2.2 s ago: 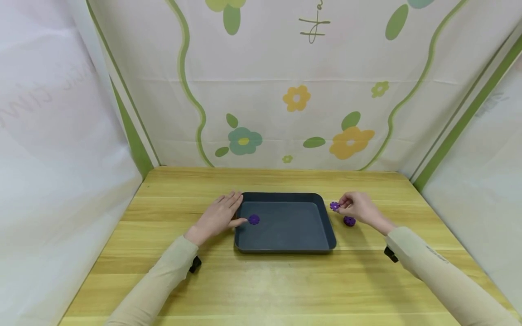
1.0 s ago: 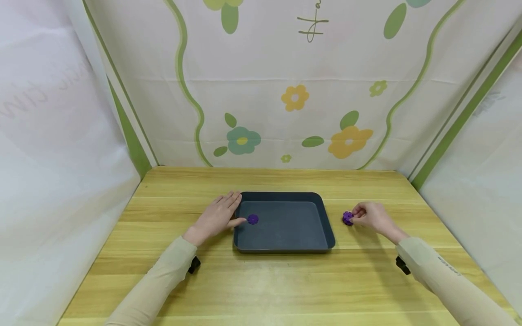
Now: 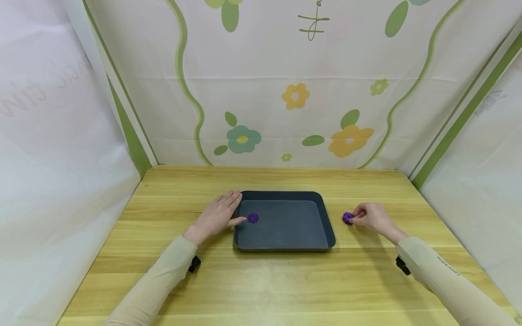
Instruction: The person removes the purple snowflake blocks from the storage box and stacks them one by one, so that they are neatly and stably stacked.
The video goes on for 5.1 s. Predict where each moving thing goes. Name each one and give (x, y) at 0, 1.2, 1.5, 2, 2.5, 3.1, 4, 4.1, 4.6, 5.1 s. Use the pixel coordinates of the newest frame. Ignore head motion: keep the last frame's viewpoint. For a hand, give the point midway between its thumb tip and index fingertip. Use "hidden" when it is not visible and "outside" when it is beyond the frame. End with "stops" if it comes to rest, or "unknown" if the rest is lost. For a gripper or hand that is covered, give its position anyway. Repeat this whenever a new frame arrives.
right hand: (355, 221) (352, 214) (338, 210) (315, 209) (295, 211) (277, 215) (257, 219) stops

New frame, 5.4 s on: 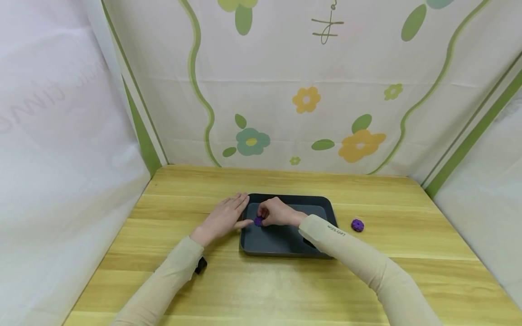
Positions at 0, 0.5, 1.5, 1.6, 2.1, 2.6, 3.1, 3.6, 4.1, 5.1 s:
purple snowflake block: (259, 221) (259, 222) (279, 218) (282, 219) (296, 216) (315, 213) (326, 212) (338, 213) (345, 215) (354, 219)
right hand: (260, 223) (261, 223) (280, 221) (283, 221) (299, 219) (317, 216) (330, 216) (341, 216) (350, 218) (358, 223)

